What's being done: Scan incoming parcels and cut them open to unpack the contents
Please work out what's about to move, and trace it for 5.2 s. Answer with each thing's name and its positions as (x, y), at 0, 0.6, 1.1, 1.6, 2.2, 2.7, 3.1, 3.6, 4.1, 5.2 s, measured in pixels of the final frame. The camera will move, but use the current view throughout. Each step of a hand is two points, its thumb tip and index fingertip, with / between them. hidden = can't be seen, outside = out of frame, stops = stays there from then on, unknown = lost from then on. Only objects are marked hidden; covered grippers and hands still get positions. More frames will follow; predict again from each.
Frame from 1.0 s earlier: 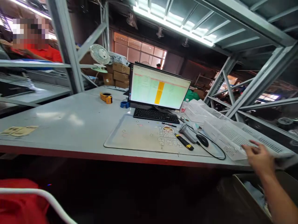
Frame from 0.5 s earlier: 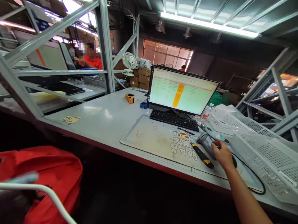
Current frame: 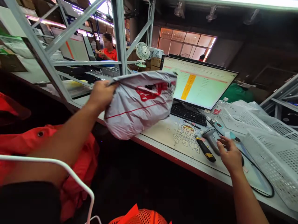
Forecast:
grey plastic mailer with red print: (141, 103) (164, 133) (165, 132) (164, 132) (164, 135) (163, 133) (163, 133) (165, 137) stops
grey handheld barcode scanner: (211, 139) (212, 139) (211, 127) (198, 130) (209, 128) (196, 131) (195, 132) (212, 130) (213, 137) (213, 137)
left hand: (121, 79)/(122, 90) (172, 159)/(170, 143) (182, 163)/(184, 147) (183, 164)/(184, 147) (180, 152)/(179, 137) (180, 153)/(184, 147) (179, 152)/(183, 147) (175, 143)/(175, 134) (172, 141)/(173, 132) (172, 143)/(173, 134)
right hand: (219, 142)/(220, 137) (215, 145)/(221, 140) (207, 133)/(211, 139) (196, 135)/(197, 137) (207, 133)/(213, 139) (195, 138)/(194, 137) (194, 141)/(197, 141) (207, 133)/(212, 134) (200, 120)/(202, 118) (197, 131)/(196, 127)

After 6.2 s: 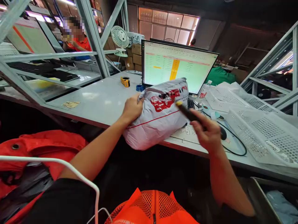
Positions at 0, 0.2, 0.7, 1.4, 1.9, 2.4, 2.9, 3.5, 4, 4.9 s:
grey plastic mailer with red print: (157, 114) (157, 113) (151, 115) (151, 121) (149, 122) (151, 121) (150, 121) (151, 120) (153, 129) (153, 140)
black and yellow utility knife: (189, 114) (155, 133) (205, 116) (188, 124) (192, 127) stops
yellow and translucent product pouch: hidden hidden hidden hidden hidden hidden hidden hidden (154, 129) (153, 119)
left hand: (142, 97)/(142, 98) (145, 98)/(146, 98) (143, 101)/(143, 101) (153, 118)/(154, 116) (153, 121)/(157, 120) (161, 120)/(159, 116) (156, 107)/(156, 107) (154, 104)/(155, 101) (140, 100)/(140, 98) (163, 130)/(167, 123)
right hand: (193, 124)/(190, 113) (160, 138)/(154, 130) (204, 119)/(204, 115) (190, 127)/(190, 123) (157, 125)/(157, 119) (158, 128)/(161, 118) (155, 128)/(157, 121) (145, 128)/(151, 127) (160, 158)/(165, 166) (180, 130)/(182, 124)

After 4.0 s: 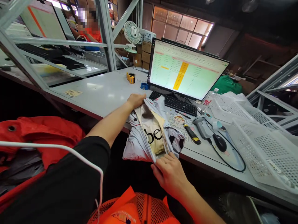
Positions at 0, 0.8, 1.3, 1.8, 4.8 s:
grey plastic mailer with red print: (151, 132) (150, 143) (147, 144) (147, 143) outside
yellow and translucent product pouch: (153, 132) (153, 122) (141, 115) (119, 104) (119, 104)
yellow and translucent product pouch: hidden hidden (151, 136) (151, 136) (155, 121)
left hand: (143, 99)/(143, 98) (162, 133)/(166, 127) unknown
right hand: (155, 164)/(159, 173) (179, 136)/(183, 130) (171, 136)/(180, 131) (171, 137)/(179, 131) (217, 146)/(221, 136)

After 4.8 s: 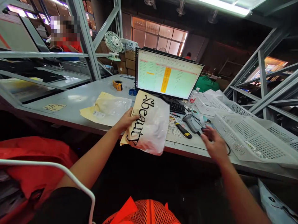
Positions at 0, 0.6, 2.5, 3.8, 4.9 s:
grey handheld barcode scanner: (190, 123) hidden (190, 123) (180, 126) (193, 128)
yellow and translucent product pouch: (107, 109) (107, 109) (126, 103) (156, 120) (149, 123)
yellow and translucent product pouch: (148, 123) (153, 122) (151, 131) stops
left hand: (142, 117)/(140, 110) (148, 136)/(162, 129) (135, 104)/(136, 102) (164, 154)/(167, 139) (135, 138)/(140, 134)

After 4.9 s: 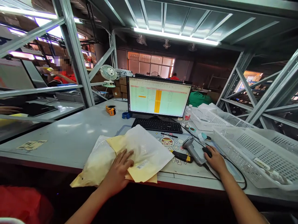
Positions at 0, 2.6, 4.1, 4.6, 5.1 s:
black computer mouse: (208, 153) (215, 159) (205, 151) stops
left hand: (126, 175)/(133, 168) outside/(160, 221) (146, 130)/(143, 124) (138, 125)/(137, 122) (139, 125)/(139, 122)

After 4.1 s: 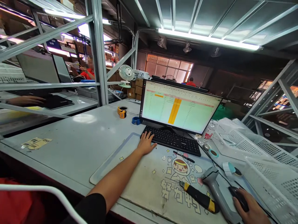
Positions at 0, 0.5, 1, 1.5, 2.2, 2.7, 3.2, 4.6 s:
black computer mouse: (239, 198) (240, 200) (239, 200) (239, 199) (242, 198) (244, 198) (244, 199) (245, 202)
left hand: (156, 144)/(154, 135) (148, 135)/(147, 130) (149, 136)/(149, 132) (149, 136)/(148, 131) (149, 136)/(148, 131) (150, 136)/(147, 131) (150, 136)/(147, 131) (155, 142)/(153, 135)

